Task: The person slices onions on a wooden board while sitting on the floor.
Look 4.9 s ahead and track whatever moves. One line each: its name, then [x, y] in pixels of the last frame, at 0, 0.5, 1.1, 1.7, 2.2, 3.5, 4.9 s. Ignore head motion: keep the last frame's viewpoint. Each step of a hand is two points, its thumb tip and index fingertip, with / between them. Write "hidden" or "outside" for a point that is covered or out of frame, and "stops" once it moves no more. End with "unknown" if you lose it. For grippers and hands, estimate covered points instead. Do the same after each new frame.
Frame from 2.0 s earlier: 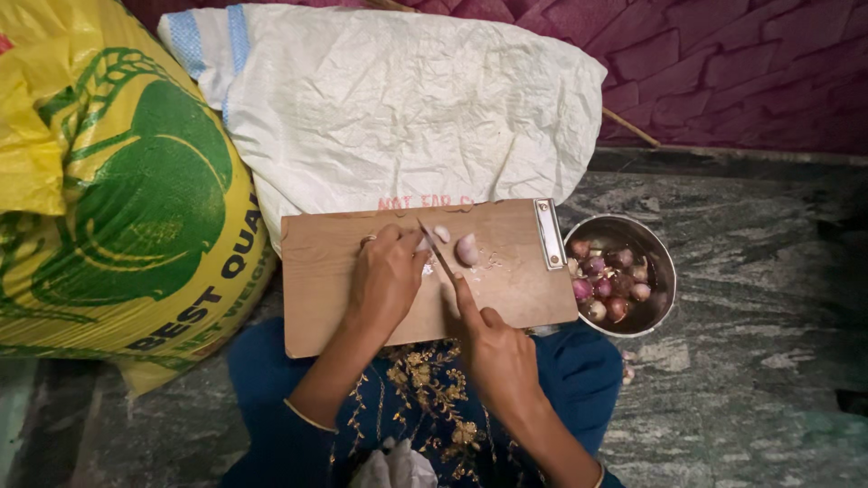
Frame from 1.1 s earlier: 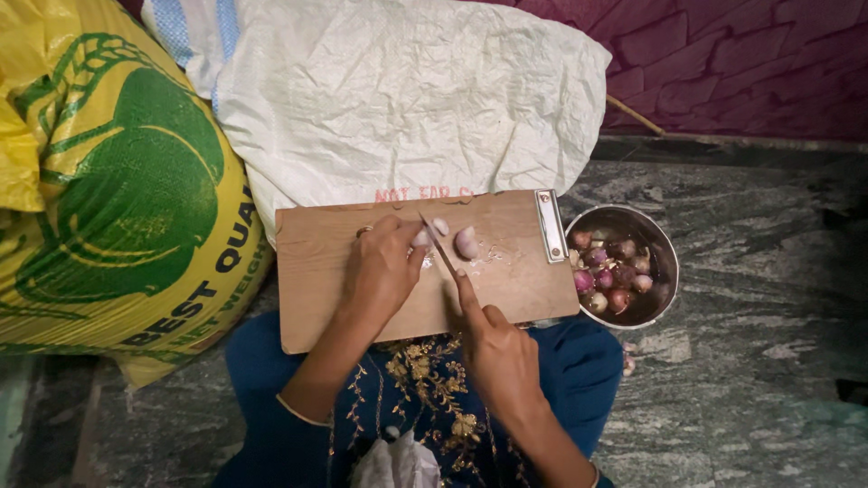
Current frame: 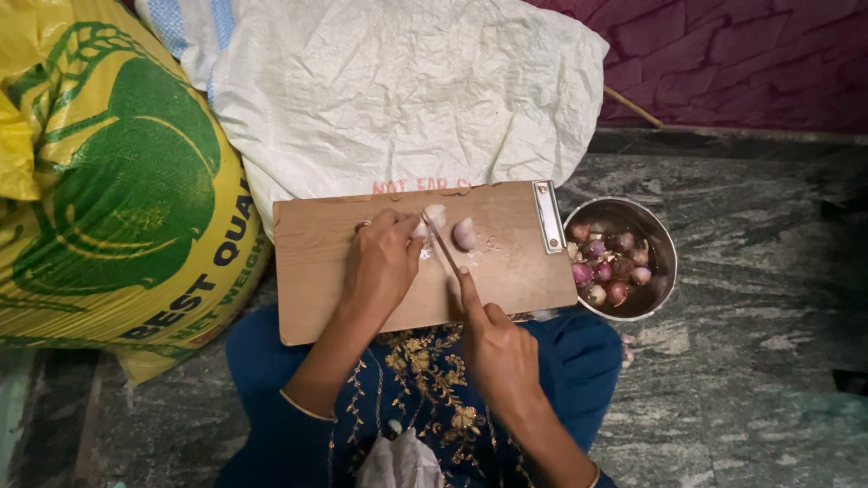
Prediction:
knife with pale yellow handle: [457, 270] [450, 266] [447, 269] [452, 270] [479, 278] [479, 278] [497, 287]
thin pale onion slice: hidden hidden hidden [405, 210] [403, 213] [440, 210] [441, 224]
left hand: [419, 237]/[418, 217] [421, 238]/[420, 221] [421, 238]/[420, 219] [421, 238]/[417, 219] [403, 216]/[398, 197] [437, 201]/[439, 190] [451, 203]/[449, 194]
right hand: [475, 330]/[467, 270] [470, 326]/[459, 265] [470, 327]/[461, 268] [471, 328]/[464, 273] [494, 327]/[493, 279] [493, 324]/[492, 279] [508, 338]/[506, 293]

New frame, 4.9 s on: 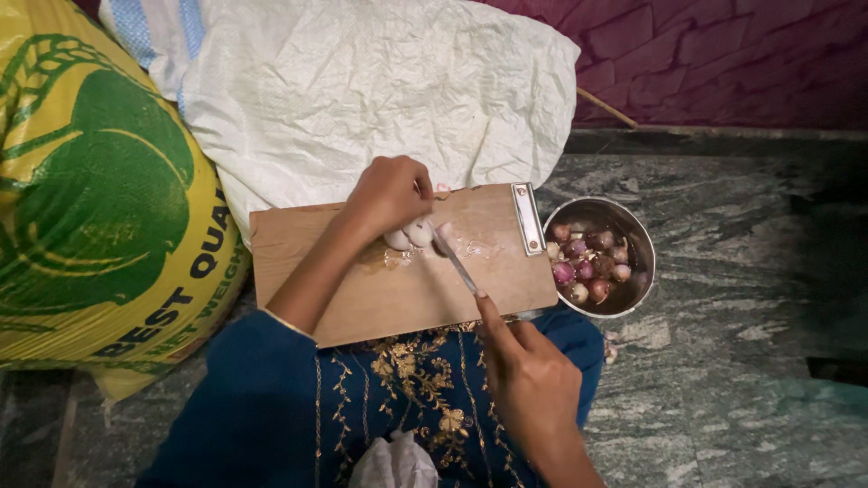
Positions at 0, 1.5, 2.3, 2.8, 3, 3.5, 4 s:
knife with pale yellow handle: [473, 289] [425, 281] [423, 278] [417, 268] stops
left hand: [428, 206]/[426, 197] [389, 248]/[386, 232] stops
right hand: [486, 339]/[482, 294] [447, 338]/[438, 281] [447, 334]/[436, 276] [439, 321]/[427, 262] stops

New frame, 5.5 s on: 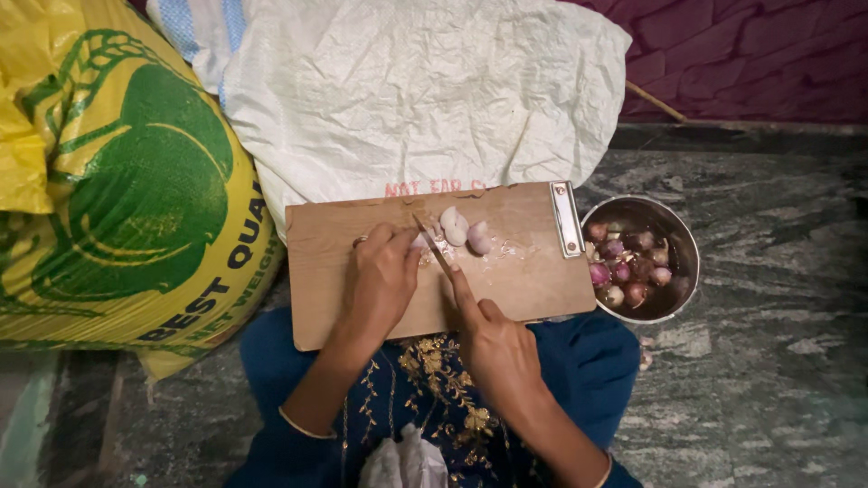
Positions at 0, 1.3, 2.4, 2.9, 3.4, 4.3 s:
knife with pale yellow handle: [449, 271] [460, 280] [450, 275] [447, 279] [462, 284] [472, 284]
left hand: [416, 248]/[416, 233] [416, 249]/[416, 230] [417, 252]/[415, 237] [416, 248]/[415, 233] [259, 223]/[216, 184] [277, 260]/[219, 209]
right hand: [471, 325]/[457, 266] [474, 330]/[470, 279] [467, 327]/[459, 270] [474, 334]/[459, 275] [481, 330]/[476, 283] [489, 326]/[486, 280]

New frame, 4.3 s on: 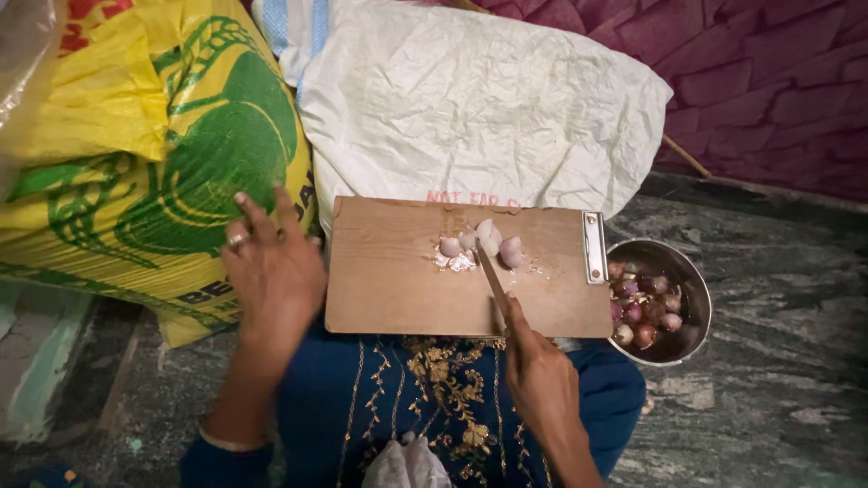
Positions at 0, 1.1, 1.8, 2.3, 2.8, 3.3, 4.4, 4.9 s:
knife with pale yellow handle: [499, 294] [490, 293] [481, 286] [477, 284] [470, 276] [478, 295] [494, 296] [476, 282]
left hand: [321, 241]/[280, 184] [295, 204]/[214, 174] [445, 259]/[441, 234] [449, 252]/[447, 235] [449, 254]/[448, 240] [447, 261]/[445, 252] [449, 263]/[444, 250] [451, 262]/[448, 255]
right hand: [510, 337]/[513, 292] [501, 333]/[505, 288] [490, 333]/[493, 286] [489, 336]/[489, 282] [487, 328]/[479, 270] [492, 343]/[490, 294] [502, 347]/[503, 298] [487, 334]/[485, 285]

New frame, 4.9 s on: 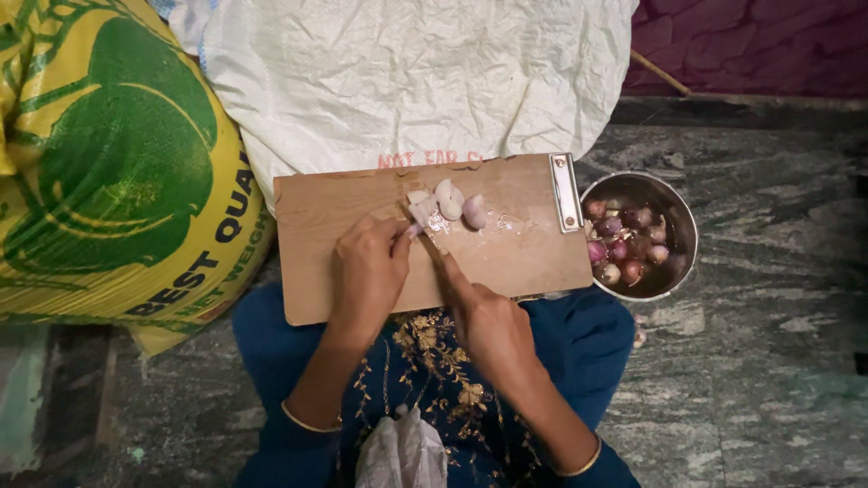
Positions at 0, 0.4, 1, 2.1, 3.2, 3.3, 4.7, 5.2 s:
knife with pale yellow handle: [439, 251] [456, 262] [448, 274] [451, 277] [435, 279] [447, 269] [450, 262] [456, 268]
peeled onion half: [475, 211] [475, 211] [475, 211] [475, 211] [475, 211] [475, 211] [383, 203] [397, 232]
left hand: [408, 233]/[405, 226] [402, 231]/[403, 225] [400, 231]/[397, 228] [398, 232]/[394, 230] [394, 230]/[392, 227] [392, 228]/[390, 222] [397, 216]/[380, 191] [401, 245]/[392, 218]
right hand: [459, 303]/[449, 252] [474, 314]/[466, 265] [466, 319]/[457, 271] [464, 321]/[459, 274] [453, 322]/[446, 269] [463, 316]/[458, 267] [469, 314]/[461, 267] [471, 316]/[468, 267]

